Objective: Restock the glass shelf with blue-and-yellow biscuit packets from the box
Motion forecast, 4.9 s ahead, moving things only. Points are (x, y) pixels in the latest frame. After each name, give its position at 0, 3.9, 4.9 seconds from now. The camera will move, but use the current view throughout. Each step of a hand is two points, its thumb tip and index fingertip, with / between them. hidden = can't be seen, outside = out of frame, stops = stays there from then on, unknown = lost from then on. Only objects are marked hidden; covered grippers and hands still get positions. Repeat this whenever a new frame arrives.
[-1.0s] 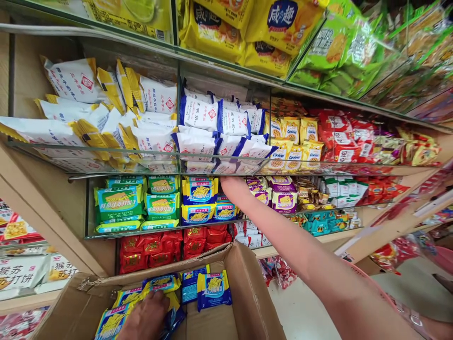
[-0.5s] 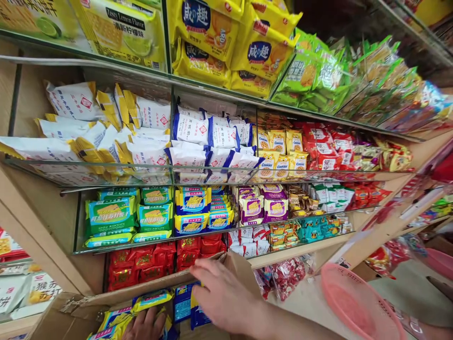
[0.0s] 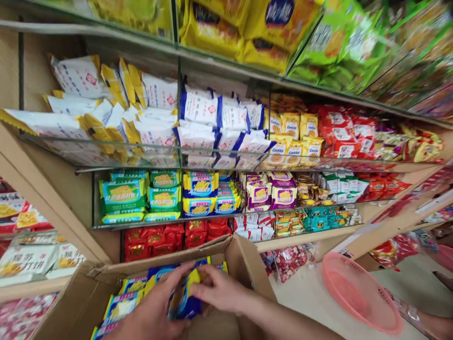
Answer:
blue-and-yellow biscuit packet: hidden (200, 286) (247, 210)
left hand: (178, 325)/(190, 269) (186, 292)/(193, 269) (186, 279)/(191, 276)
right hand: (188, 298)/(190, 277) (202, 305)/(201, 282) (247, 214)/(249, 205)

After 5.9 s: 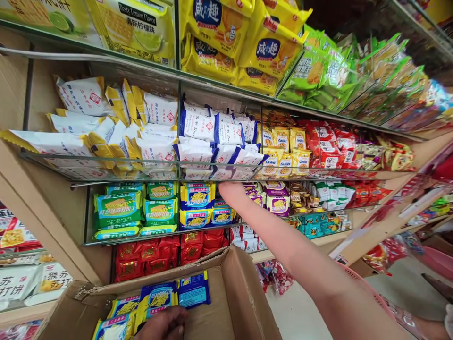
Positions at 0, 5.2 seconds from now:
right hand: (225, 187)/(222, 188) (207, 263)/(203, 260)

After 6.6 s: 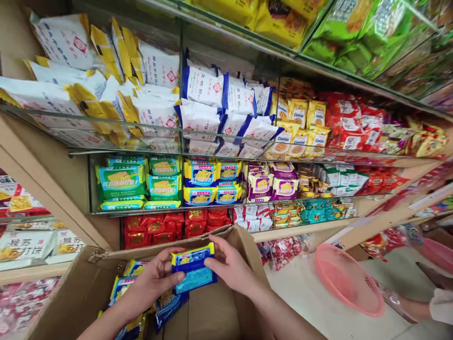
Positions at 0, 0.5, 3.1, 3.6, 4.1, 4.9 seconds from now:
blue-and-yellow biscuit packet: (193, 268) (189, 268) (225, 170) (225, 170) (232, 171) (232, 171)
blue-and-yellow biscuit packet: (170, 307) (170, 307) (170, 307) (170, 307) (181, 277) (186, 259)
left hand: (189, 271)/(190, 250) (174, 261)/(183, 242) unknown
right hand: (209, 262)/(210, 238) (212, 283)/(200, 285) (235, 170)/(231, 159) (237, 180)/(230, 165) (179, 296)/(179, 259) (201, 244)/(196, 257)

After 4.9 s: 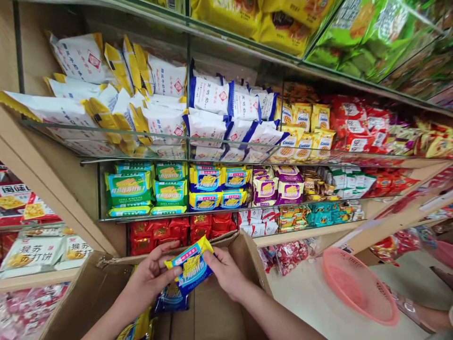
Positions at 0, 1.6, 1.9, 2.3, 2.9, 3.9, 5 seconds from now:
blue-and-yellow biscuit packet: (191, 265) (235, 194) (233, 195) (233, 198) (233, 198) (232, 196) hidden
blue-and-yellow biscuit packet: hidden (187, 286) (185, 287) (183, 289) (184, 296) stops
left hand: (183, 263)/(180, 241) (189, 284)/(192, 276) (191, 289)/(194, 280) (187, 291)/(192, 282) (192, 263)/(207, 250) (226, 197)/(223, 172) (205, 188)/(205, 184)
right hand: (206, 250)/(201, 263) (239, 193)/(238, 185) (238, 194)/(238, 190) (248, 178)/(248, 173) (240, 179)/(235, 172) (243, 188)/(235, 183) (226, 196)/(221, 189)

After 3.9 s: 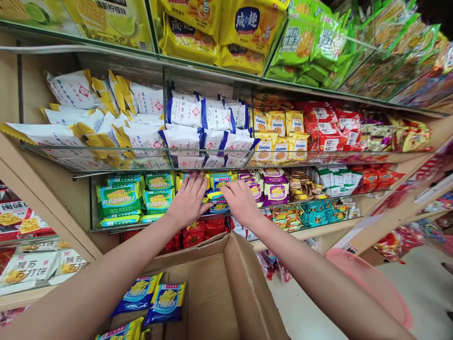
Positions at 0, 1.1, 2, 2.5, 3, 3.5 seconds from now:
blue-and-yellow biscuit packet: (190, 183) (198, 187) (188, 186) stops
blue-and-yellow biscuit packet: (166, 302) (166, 302) (166, 302) (171, 295) (159, 296) (164, 297)
left hand: (212, 205)/(208, 181) (187, 197)/(190, 193) (201, 235)/(204, 215) (152, 308)/(171, 294) unknown
right hand: (225, 195)/(219, 191) (209, 203)/(204, 197) (193, 174)/(195, 176) (203, 279)/(204, 273) (166, 333)/(167, 290) (173, 317)/(168, 283)

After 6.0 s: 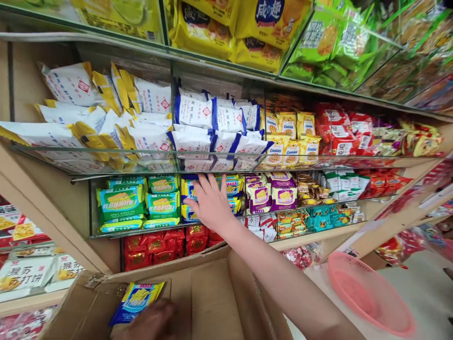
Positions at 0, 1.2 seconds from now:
blue-and-yellow biscuit packet: (191, 187) (200, 192)
blue-and-yellow biscuit packet: (137, 301) (182, 288)
left hand: (159, 334)/(170, 306) (177, 292)/(177, 278)
right hand: (186, 201)/(192, 186) (193, 285)/(197, 284)

